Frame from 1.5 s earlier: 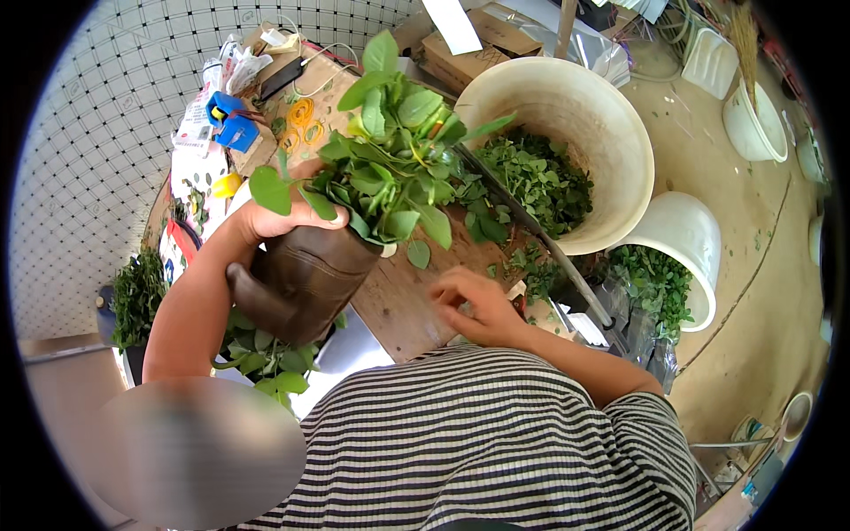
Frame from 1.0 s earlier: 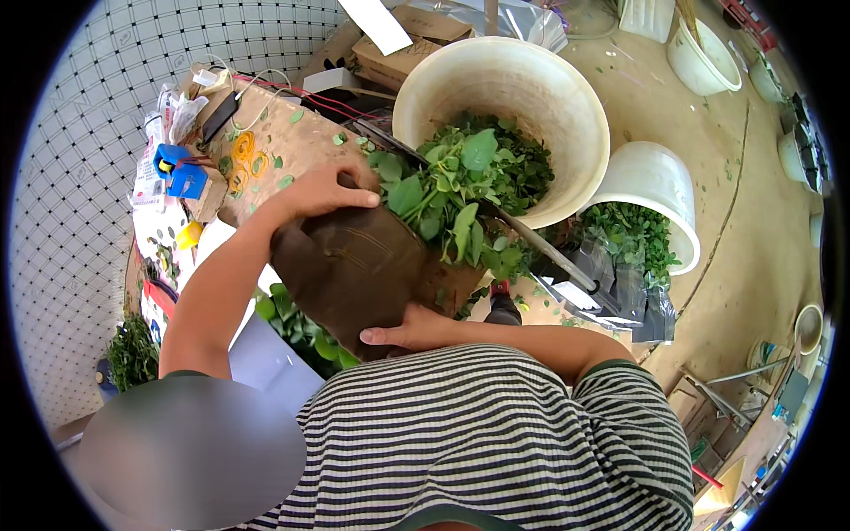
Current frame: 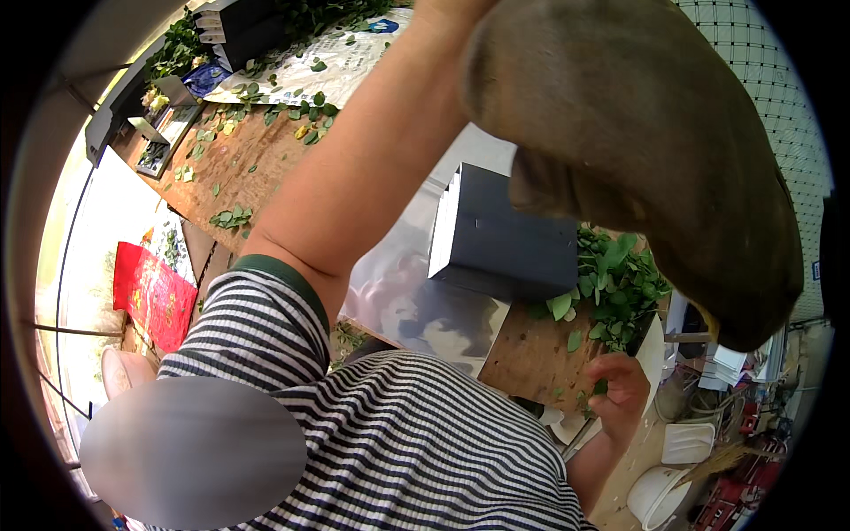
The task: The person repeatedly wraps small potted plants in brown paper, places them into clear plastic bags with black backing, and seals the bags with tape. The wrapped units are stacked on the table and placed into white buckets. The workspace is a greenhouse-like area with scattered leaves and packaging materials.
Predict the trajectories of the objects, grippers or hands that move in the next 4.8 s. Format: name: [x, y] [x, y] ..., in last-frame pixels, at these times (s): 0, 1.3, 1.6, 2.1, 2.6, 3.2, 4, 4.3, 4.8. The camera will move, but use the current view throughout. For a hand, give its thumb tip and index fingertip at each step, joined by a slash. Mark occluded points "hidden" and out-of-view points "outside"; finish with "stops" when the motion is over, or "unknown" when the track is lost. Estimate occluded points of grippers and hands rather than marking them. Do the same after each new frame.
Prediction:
brown protective mitt: [637, 153] [277, 181] stops
rose bunch in black cardboard sleeve: [525, 246] [476, 185] [470, 188] stops
clear plastic wrapping sheet: [425, 299] [425, 299] [425, 299] [412, 259] [412, 276] [403, 252] [426, 189] [447, 185] [463, 172]
left hand: outside [400, 216]/[393, 205] [398, 215]/[389, 201] [381, 311]/[383, 294] [393, 303]/[389, 291] [363, 261]/[357, 226] [345, 269]/[329, 270] [410, 165]/[401, 152] [445, 144]/[449, 109]
right hand: [587, 405]/[600, 363] [533, 196]/[539, 192] [527, 198]/[537, 194] [422, 319]/[425, 301] [394, 321]/[405, 297] [400, 301]/[422, 307] [466, 165]/[485, 175] [473, 150]/[493, 159] [461, 158]/[478, 173]

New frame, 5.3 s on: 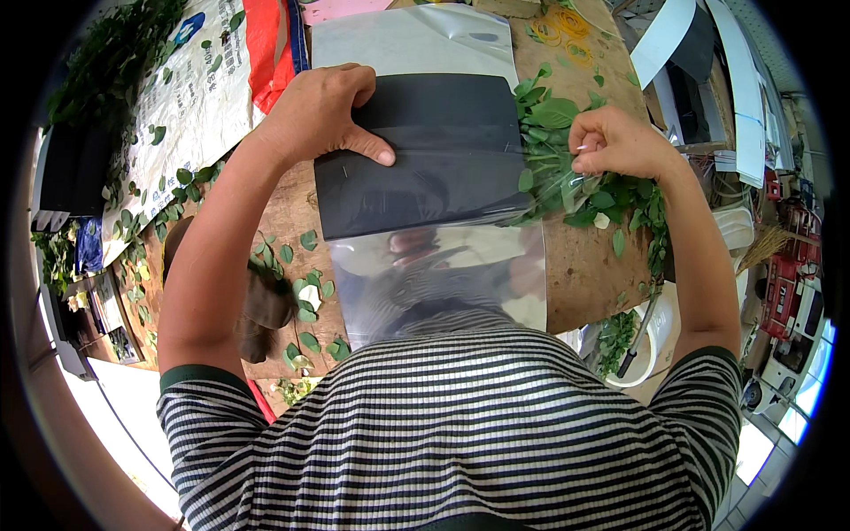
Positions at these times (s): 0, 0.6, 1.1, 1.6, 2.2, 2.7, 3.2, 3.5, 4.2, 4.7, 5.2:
clear plastic wrapping sheet: [452, 179] [455, 182] [459, 197] [450, 185] [453, 197] [445, 174] [431, 194] [433, 153] [446, 167] [449, 158] [451, 166]
strip of clear tape: hidden hidden hidden [441, 152] [451, 138] [455, 131] [447, 160] [438, 113] hidden hidden hidden
left hand: [385, 161]/[348, 100] [382, 171]/[340, 125] [403, 162]/[371, 118] [390, 158]/[347, 111] [272, 139]/[267, 129] [275, 206]/[356, 201] [311, 50]/[356, 58] [355, 72]/[367, 71] [364, 253]/[364, 152] [368, 260]/[359, 163] [371, 267]/[360, 171]
right hand: [577, 175]/[576, 159] outside outside [451, 151]/[458, 127] [444, 87]/[460, 78] [451, 101]/[409, 94] [454, 127]/[397, 96] [445, 87]/[417, 36] [508, 114]/[499, 107] outside outside

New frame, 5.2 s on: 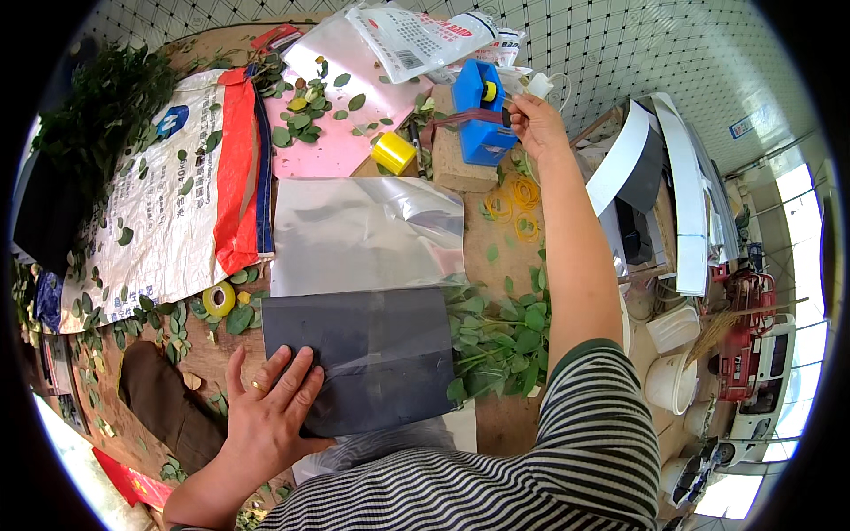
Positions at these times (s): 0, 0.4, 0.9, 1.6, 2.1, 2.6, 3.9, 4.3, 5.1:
rose bunch in black cardboard sleeve: [385, 358] [378, 351] [387, 338] [393, 345] [388, 355] [389, 356] [403, 359] [410, 287] [395, 266]
clear plastic wrapping sheet: [392, 361] [388, 356] [401, 340] [405, 346] [395, 359] [403, 357] [419, 371] [419, 304] [405, 284]
strip of clear tape: hidden hidden [335, 374] [364, 379] [324, 389] hidden hidden hidden hidden
left hand: [321, 446]/[312, 375] [319, 439]/[313, 370] [317, 427]/[315, 349] [313, 423]/[314, 344] [325, 421]/[294, 336] [433, 164]/[428, 177] [393, 417]/[443, 343] [409, 276]/[420, 247] [388, 258]/[383, 239]
right hand: [505, 100]/[503, 103] [493, 178]/[495, 185] [347, 414]/[334, 396] [357, 439]/[351, 425] [507, 105]/[510, 110] [538, 246]/[531, 226] [460, 449]/[450, 454] [486, 252]/[466, 247] [401, 320]/[418, 323]

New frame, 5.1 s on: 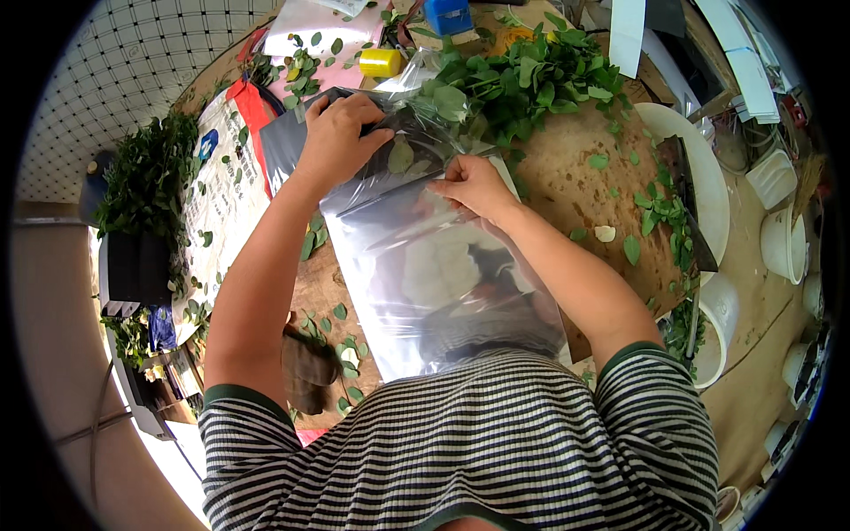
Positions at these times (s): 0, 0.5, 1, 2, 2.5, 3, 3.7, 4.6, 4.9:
rose bunch in black cardboard sleeve: [385, 133] [443, 231] [444, 235] [445, 235] [460, 220] [405, 135] [425, 155] [643, 407] [667, 369]
clear plastic wrapping sheet: [398, 143] [457, 229] [459, 232] [465, 229] [483, 219] [421, 125] [429, 172] [647, 409] [670, 371]
strip of clear tape: hidden hidden [483, 19] [504, 278] [508, 283] [435, 136] hidden hidden hidden
left hand: [385, 132]/[375, 120] [428, 179]/[425, 181] [380, 118]/[390, 127] [443, 180]/[429, 169] [454, 259]/[440, 156] [425, 147]/[417, 138] [395, 152]/[387, 143] [639, 408]/[642, 381] [661, 370]/[656, 346]
right hand: [433, 188]/[454, 187] [458, 10]/[460, 10] [486, 11]/[488, 4] [543, 348]/[539, 353] [541, 326]/[530, 328] [458, 122]/[445, 129] [451, 222]/[459, 212] [649, 413]/[640, 407] [674, 371]/[665, 366]

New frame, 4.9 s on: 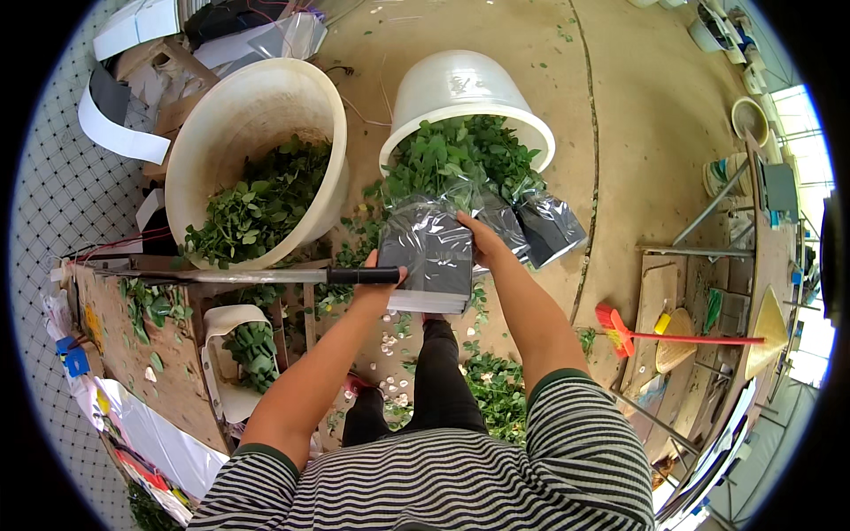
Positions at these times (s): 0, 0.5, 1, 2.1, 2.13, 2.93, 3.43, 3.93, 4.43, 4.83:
rose bunch in black cardboard sleeve: [429, 242] [436, 210] stops
clear plastic wrapping sheet: [429, 242] [431, 205] [416, 194] stops
left hand: [404, 269]/[383, 253] [402, 254]/[378, 239] [349, 446]/[341, 430] outside outside outside outside outside outside outside
right hand: [457, 216]/[450, 223] [456, 211]/[476, 194] [407, 358]/[403, 343] outside outside outside [189, 530]/[195, 523] outside unknown

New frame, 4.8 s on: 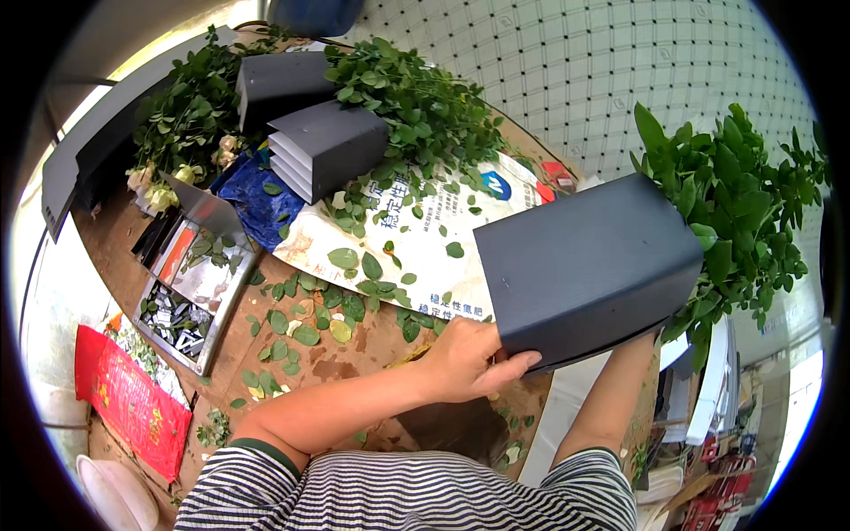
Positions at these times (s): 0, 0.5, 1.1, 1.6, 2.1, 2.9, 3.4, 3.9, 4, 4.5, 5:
brown protective mitt: [454, 422] [454, 422] [454, 422] [446, 407] [589, 445] [633, 449] [624, 453] [633, 431] [637, 432] [640, 452] [648, 471]
rose bunch in black cardboard sleeve: [598, 265] [623, 455] [576, 419] [587, 422] [587, 422] [587, 422] [579, 445] [598, 431] [602, 432] [641, 438] [655, 454]
left hand: [530, 357]/[534, 332] [605, 430]/[595, 431] [583, 415]/[573, 409] [441, 426]/[393, 398] [568, 491]/[579, 459] [642, 402]/[641, 363] [634, 436]/[623, 405] [649, 419]/[627, 419] [655, 412]/[632, 414] [665, 438]/[647, 441] [666, 467]/[655, 449]

